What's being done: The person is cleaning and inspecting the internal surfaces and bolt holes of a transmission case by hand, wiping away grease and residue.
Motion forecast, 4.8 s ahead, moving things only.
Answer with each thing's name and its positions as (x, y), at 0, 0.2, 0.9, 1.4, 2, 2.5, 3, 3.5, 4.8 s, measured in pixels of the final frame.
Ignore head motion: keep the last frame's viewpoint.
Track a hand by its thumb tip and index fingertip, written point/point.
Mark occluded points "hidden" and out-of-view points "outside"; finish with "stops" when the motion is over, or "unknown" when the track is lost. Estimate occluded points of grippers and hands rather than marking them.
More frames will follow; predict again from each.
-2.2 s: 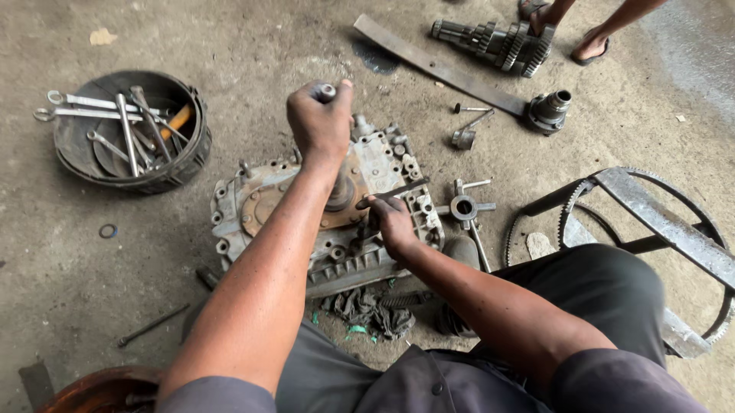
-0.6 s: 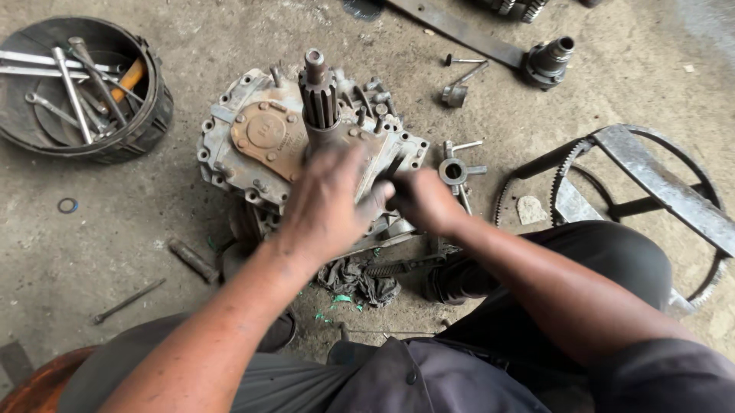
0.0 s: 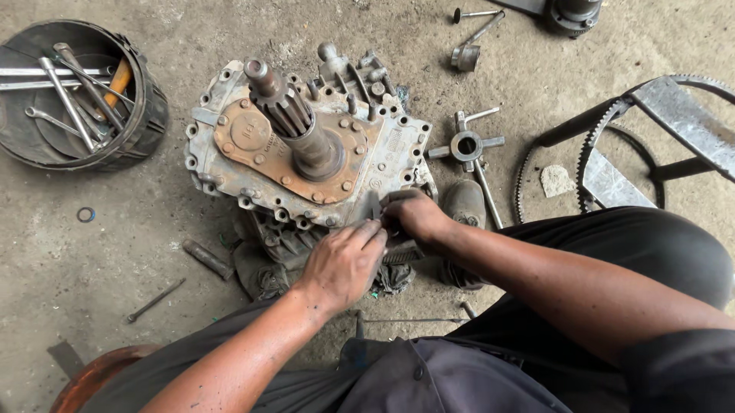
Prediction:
grey transmission cover with rusty plate and splined shaft: (305, 149) (316, 150) (320, 154) (319, 154) (320, 141) (315, 142) (320, 146) (308, 129) (275, 136)
thin flat metal scraper blade: (376, 210) (372, 209) (371, 213) (372, 208) (375, 188) (379, 172) (386, 177) hidden (384, 156)
left hand: (376, 248)/(380, 230) (371, 247)/(377, 228) (366, 247)/(371, 229) (370, 243)/(373, 231) (367, 216)/(373, 200) (381, 185)/(383, 179) (398, 199)/(401, 188) (345, 119)/(327, 84) (322, 84)/(309, 74)
right hand: (384, 210)/(376, 213) (381, 212)/(379, 210) (390, 238)/(375, 198) (388, 237)/(375, 196) (399, 223)/(384, 182) (401, 204)/(387, 162) (394, 175)/(389, 166) (390, 174)/(382, 161) (398, 176)/(384, 156)

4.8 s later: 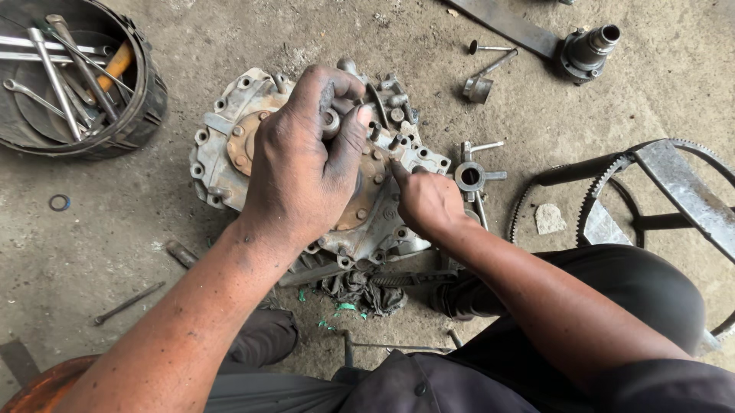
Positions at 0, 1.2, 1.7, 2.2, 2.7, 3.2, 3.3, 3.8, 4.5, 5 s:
thin flat metal scraper blade: (396, 170) (396, 187) (396, 184) (406, 162) (402, 177) (402, 180) (409, 166) (399, 182) (401, 168) (410, 169)
right hand: (409, 192)/(396, 170) (410, 193)/(409, 170) (409, 191)/(403, 169) (416, 181)/(410, 165) (413, 181)/(403, 155) (408, 186)/(413, 157) (407, 179)/(414, 167) (404, 176)/(409, 184) (424, 184)/(394, 157) (430, 177)/(410, 151)

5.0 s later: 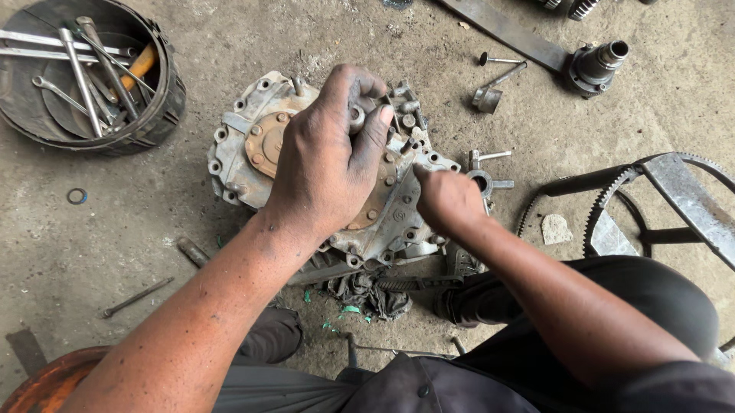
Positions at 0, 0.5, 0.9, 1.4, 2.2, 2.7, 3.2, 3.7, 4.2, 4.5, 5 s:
grey transmission cover with rusty plate and splined shaft: (333, 171) (340, 164) (336, 168) (337, 168) (334, 172) (336, 174) (342, 168) (346, 165) (352, 166) (350, 167) (344, 167)
thin flat metal scraper blade: (419, 172) (411, 174) (408, 171) (403, 161) (406, 161) (406, 165) (405, 164) (405, 159) (405, 154) (408, 158) (401, 155)
right hand: (438, 181)/(420, 155) (435, 189)/(405, 165) (431, 184)/(397, 163) (431, 169)/(399, 156) (434, 174)/(411, 161) (425, 169)/(397, 156) (424, 172)/(398, 166) (438, 169)/(402, 158) (422, 159)/(400, 154) (431, 164)/(402, 160) (430, 168)/(398, 155)

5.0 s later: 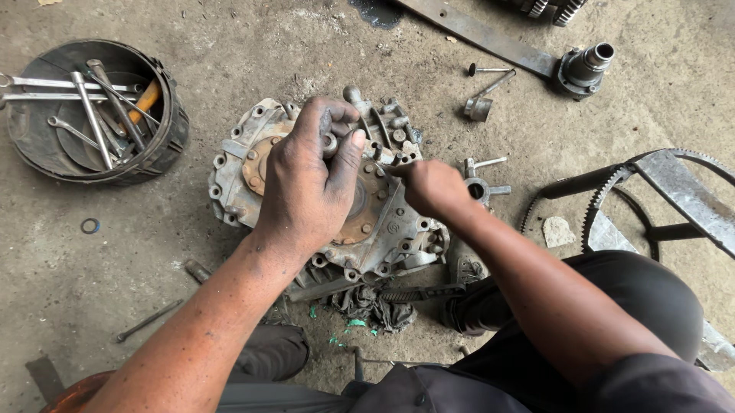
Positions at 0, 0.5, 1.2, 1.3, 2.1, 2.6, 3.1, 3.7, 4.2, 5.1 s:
thin flat metal scraper blade: (394, 170) (402, 174) (402, 176) (400, 174) (406, 177) (403, 177) (401, 182) (403, 192) (395, 197) (393, 205)
right hand: (422, 180)/(391, 170) (428, 182)/(404, 176) (424, 188)/(413, 187) (425, 185)/(401, 173) (419, 185)/(399, 179) (425, 184)/(395, 174) (424, 193)/(397, 178) (416, 201)/(398, 174) (405, 200)/(415, 211) (403, 206)/(406, 210)

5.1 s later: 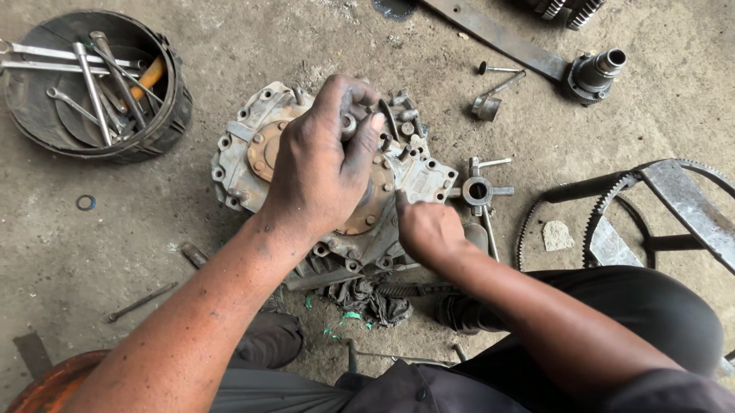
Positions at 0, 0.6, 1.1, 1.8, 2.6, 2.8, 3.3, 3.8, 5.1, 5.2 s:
grey transmission cover with rusty plate and splined shaft: (332, 177) (335, 178) (344, 175) (351, 166) (349, 172) (345, 173) (342, 174) (341, 178) (332, 192) (338, 194)
thin flat metal scraper blade: (401, 198) (399, 194) (406, 174) (405, 161) (402, 163) (399, 163) (400, 171) (400, 167) (354, 234) (349, 244)
left hand: (377, 115)/(368, 101) (375, 111)/(365, 100) (375, 114)/(368, 102) (384, 115)/(375, 98) (384, 119)/(374, 100) (383, 119)/(375, 100) (381, 119)/(372, 102) (378, 120)/(370, 103) (315, 58)/(315, 95) (317, 62)/(318, 100)
right hand: (411, 200)/(413, 205) (410, 204)/(398, 192) (427, 187)/(404, 169) (429, 171)/(398, 157) (418, 175)/(410, 178) (407, 169)/(414, 187) (417, 178)/(413, 186) (420, 180)/(395, 161) (375, 229)/(390, 208) (364, 238)/(383, 210)

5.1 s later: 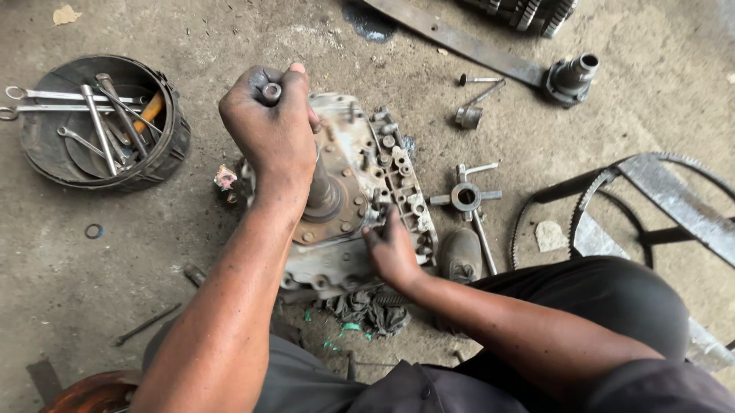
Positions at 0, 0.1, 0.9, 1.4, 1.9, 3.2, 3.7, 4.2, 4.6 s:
grey transmission cover with rusty plate and splined shaft: (322, 193) (327, 194) (314, 191) (313, 192) (312, 193) (316, 189) (316, 190) (308, 195) (289, 197)
thin flat metal scraper blade: (348, 236) (343, 244) (392, 201) (375, 210) (374, 215) (374, 202) (371, 200) (374, 201) (372, 209)
left hand: (295, 70)/(297, 101) (298, 74)/(300, 106) (320, 96)/(319, 121) (321, 97)/(316, 119) (323, 98)/(318, 122) (321, 97)/(316, 118) (322, 98)/(315, 119) (326, 101)/(325, 119) (330, 107)/(326, 127)
right hand: (367, 230)/(381, 210) (357, 238)/(373, 211) (412, 221)/(391, 192) (399, 223)/(376, 202) (394, 224)/(389, 224) (396, 214)/(373, 197) (388, 214)/(366, 197) (395, 214)/(370, 197) (389, 206)/(365, 206)

